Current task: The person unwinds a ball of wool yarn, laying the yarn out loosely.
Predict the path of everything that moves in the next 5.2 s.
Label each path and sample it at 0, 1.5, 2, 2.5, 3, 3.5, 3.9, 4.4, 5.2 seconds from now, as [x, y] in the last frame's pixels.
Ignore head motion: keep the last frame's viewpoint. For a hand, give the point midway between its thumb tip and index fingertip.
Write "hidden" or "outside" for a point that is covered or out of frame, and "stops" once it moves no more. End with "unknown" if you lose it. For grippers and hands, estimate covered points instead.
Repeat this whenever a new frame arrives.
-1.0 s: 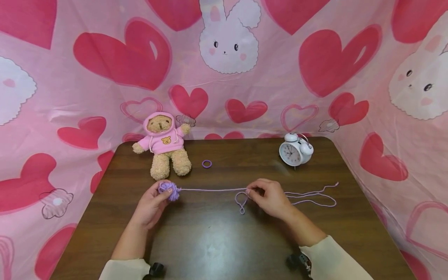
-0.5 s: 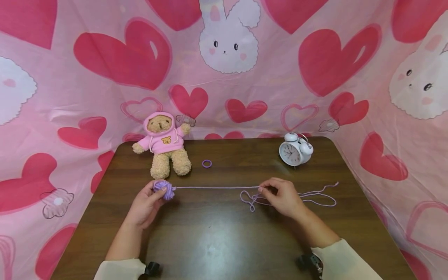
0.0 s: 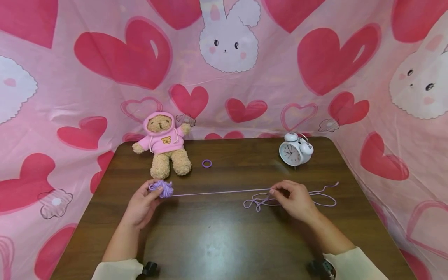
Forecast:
ball of purple yarn: [162, 188] [156, 189] [158, 192] [156, 201] [148, 202] [143, 196] [138, 192] [131, 191] [122, 188]
left hand: [160, 186] [149, 184] [151, 187] [152, 193] [147, 192] [141, 193] [133, 190] [125, 189] [115, 189]
right hand: [272, 193] [302, 195] [315, 191] [329, 183] [343, 180] [358, 181] [363, 183] [363, 187] [356, 195]

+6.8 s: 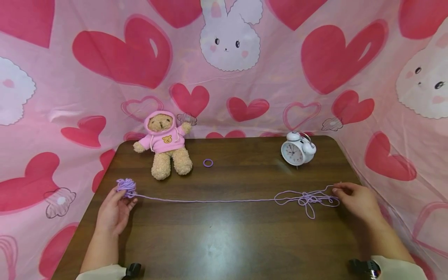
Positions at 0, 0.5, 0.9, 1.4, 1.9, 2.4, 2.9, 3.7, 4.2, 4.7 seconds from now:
ball of purple yarn: [127, 187] [130, 186] [140, 184] [155, 181] [167, 180] [179, 179] [191, 179] [209, 180] [217, 181] [215, 181]
left hand: [122, 187] [126, 186] [137, 184] [152, 181] [165, 179] [177, 179] [189, 179] [208, 181] [216, 182] [213, 182]
right hand: [337, 190] [317, 185] [301, 184] [287, 184] [274, 183] [261, 184] [247, 186] [228, 195] [220, 198] [223, 198]

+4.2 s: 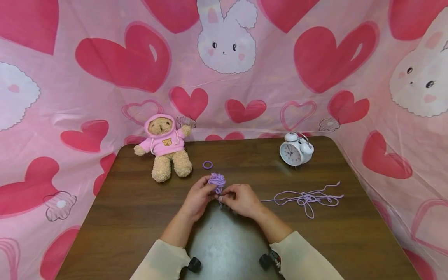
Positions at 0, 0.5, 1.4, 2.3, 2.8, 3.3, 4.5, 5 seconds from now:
ball of purple yarn: [217, 182] [215, 182] [199, 180] [188, 184] [189, 186] [186, 187] [171, 183] [162, 184]
left hand: [216, 183] [213, 183] [198, 179] [187, 182] [187, 187] [184, 187] [169, 182] [161, 181]
right hand: [220, 199] [223, 198] [230, 204] [248, 193] [257, 186] [266, 183] [289, 187] [302, 187]

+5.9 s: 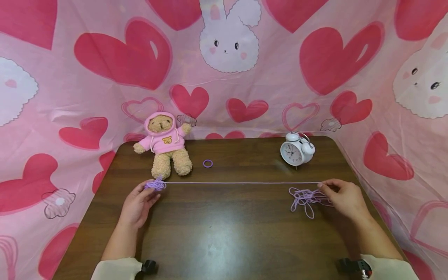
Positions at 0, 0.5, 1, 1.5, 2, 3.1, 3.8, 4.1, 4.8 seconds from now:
ball of purple yarn: [156, 184] [145, 185] [133, 187] [127, 188] [126, 190] [133, 188] [136, 187] [140, 185] [150, 184]
left hand: [151, 184] [141, 185] [128, 187] [122, 189] [121, 190] [128, 189] [132, 187] [135, 185] [146, 184]
right hand: [323, 186] [335, 187] [344, 188] [348, 190] [354, 193] [350, 198] [342, 189] [334, 188] [309, 181]

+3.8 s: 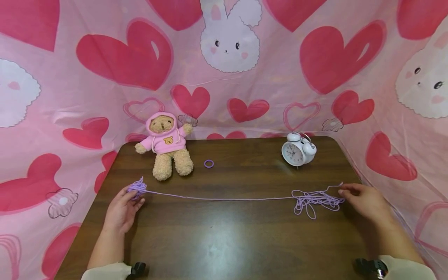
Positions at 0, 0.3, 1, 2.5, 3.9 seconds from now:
ball of purple yarn: [138, 187] [142, 186] [152, 184] [179, 182] [208, 185]
left hand: [133, 187] [137, 185] [148, 184] [176, 182] [206, 186]
right hand: [344, 190] [336, 189] [310, 182] [262, 184] [226, 197]

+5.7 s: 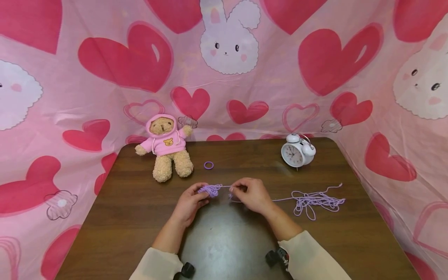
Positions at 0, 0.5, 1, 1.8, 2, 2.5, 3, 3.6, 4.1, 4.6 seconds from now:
ball of purple yarn: [209, 191] [203, 188] [197, 187] [186, 187] [183, 187] [174, 187] [167, 187] [157, 188] [151, 189] [141, 191]
left hand: [207, 191] [200, 189] [194, 188] [183, 188] [180, 189] [171, 188] [163, 188] [154, 188] [147, 188] [136, 189]
right hand: [231, 191] [241, 187] [253, 184] [272, 180] [279, 179] [296, 177] [312, 177] [335, 179] [352, 180] [362, 183]

